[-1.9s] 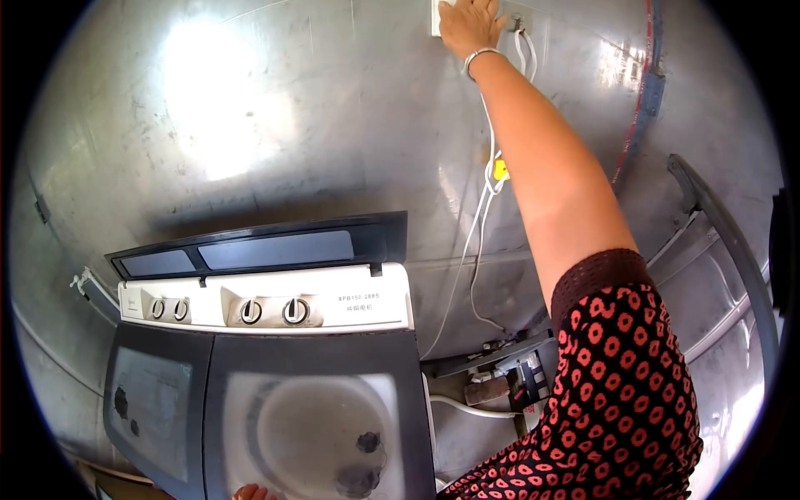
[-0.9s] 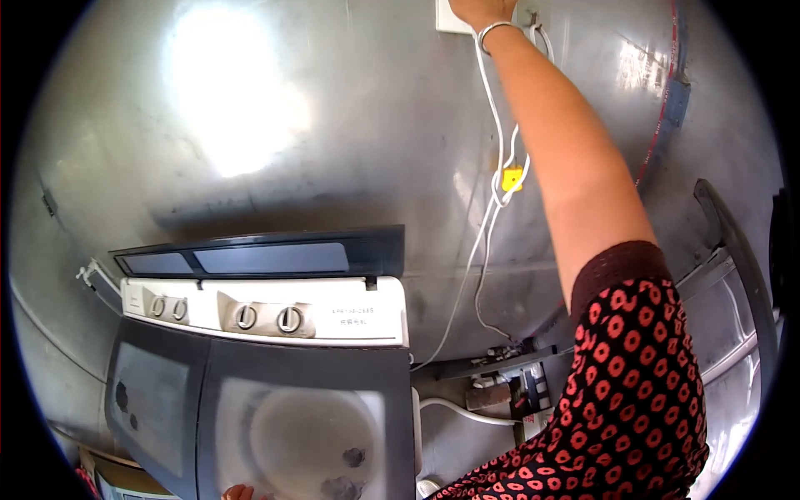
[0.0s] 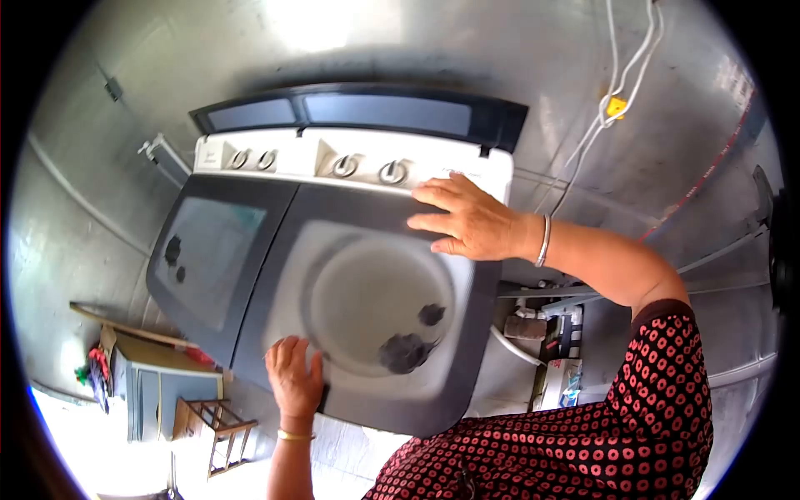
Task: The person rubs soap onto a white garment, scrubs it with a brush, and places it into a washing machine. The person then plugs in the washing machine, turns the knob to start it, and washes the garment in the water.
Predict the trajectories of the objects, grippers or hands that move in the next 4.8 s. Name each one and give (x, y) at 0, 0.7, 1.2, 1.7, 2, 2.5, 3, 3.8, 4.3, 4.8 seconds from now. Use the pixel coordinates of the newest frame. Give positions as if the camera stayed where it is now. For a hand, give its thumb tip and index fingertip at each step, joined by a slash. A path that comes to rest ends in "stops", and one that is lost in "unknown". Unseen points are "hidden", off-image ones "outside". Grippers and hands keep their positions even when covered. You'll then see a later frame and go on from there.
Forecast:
large dark-framed translucent washer lid: (212, 260) (212, 260) (212, 260) (212, 260) (212, 260) (212, 260) (212, 260) (166, 193) (187, 176) (209, 161)
left hand: (315, 356)/(306, 343) (216, 388)/(205, 375) (218, 424)/(218, 421) (218, 444)/(219, 443) (212, 426)/(213, 423) (199, 418)/(201, 416) (199, 417)/(202, 415) (187, 375)/(190, 375) unknown
right hand: (435, 248)/(416, 224) (264, 287)/(268, 277) (230, 187)/(235, 184) (234, 166)/(233, 159) (237, 156)/(245, 154) (234, 163)/(239, 156) (231, 161)/(245, 159) (113, 229)/(104, 205) unknown

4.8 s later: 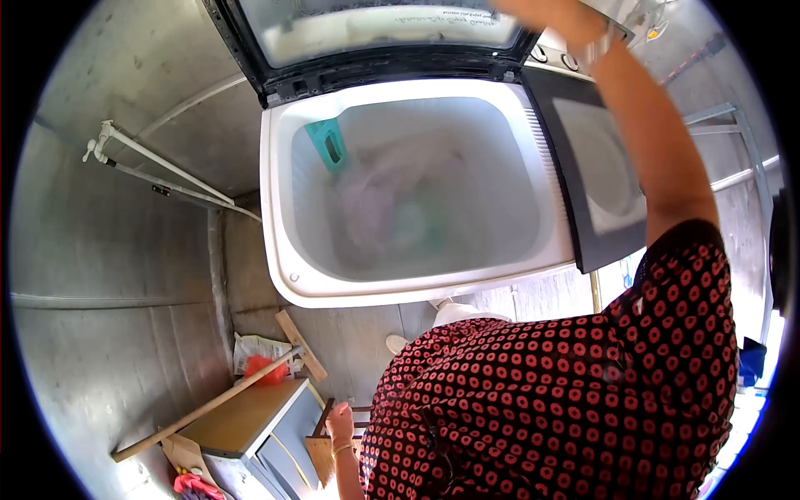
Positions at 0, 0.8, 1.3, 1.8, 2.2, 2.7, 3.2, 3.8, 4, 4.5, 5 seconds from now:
large dark-framed translucent washer lid: (381, 31) outside stops
left hand: (346, 406)/(345, 403) (333, 389)/(334, 388) (301, 329)/(302, 332) (225, 219)/(235, 213) (170, 186)/(176, 185) (75, 167)/(79, 166) (80, 157)/(86, 165) (97, 134)/(93, 152) (101, 122)/(100, 137) (358, 163)/(359, 149) (339, 127)/(340, 131)
right hand: outside (490, 248)/(491, 246) (496, 246)/(494, 242) (466, 228)/(466, 229) (376, 264)/(378, 258) (379, 262)/(384, 259) (388, 261)/(391, 261) (392, 264)/(397, 261) (391, 260)/(394, 261) (385, 266)/(390, 254) (496, 259)/(503, 249)

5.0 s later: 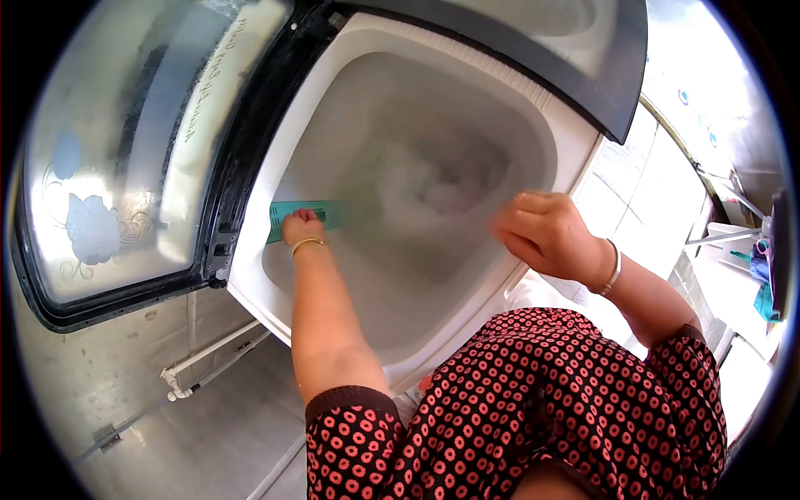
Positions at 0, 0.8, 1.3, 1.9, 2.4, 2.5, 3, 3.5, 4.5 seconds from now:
left hand: (287, 211)/(293, 209) (253, 189)/(256, 182) (258, 178)/(259, 170) (260, 174)/(258, 170) (256, 188)/(257, 179) (262, 182)/(264, 176) (273, 181)/(274, 177) (267, 197)/(270, 194) (258, 191)/(264, 178)
right hand: (507, 242)/(504, 230) (506, 240)/(501, 229) (503, 240)/(499, 230) (502, 239)/(499, 230) (356, 195)/(359, 190) (339, 194)/(340, 190) (261, 192)/(259, 183) unknown

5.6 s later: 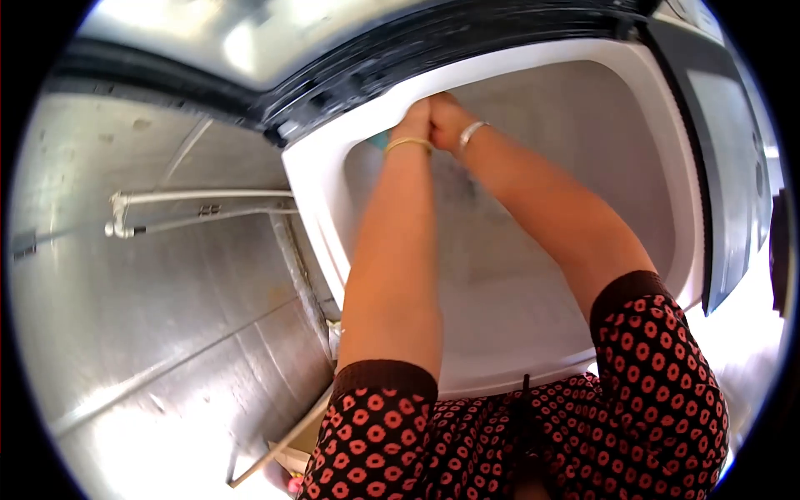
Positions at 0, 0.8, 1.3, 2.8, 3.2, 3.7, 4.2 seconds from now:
left hand: (406, 74)/(411, 67) (412, 74)/(419, 75) (449, 114)/(445, 125) (437, 96)/(428, 87) (433, 246)/(443, 207) (131, 220)/(120, 215) (107, 229)/(108, 222)
right hand: (412, 87)/(405, 88) (414, 88)/(403, 91) (447, 166)/(433, 158) (417, 69)/(407, 75) (486, 164)/(482, 156) (587, 321)/(593, 304) (558, 342)/(562, 325)

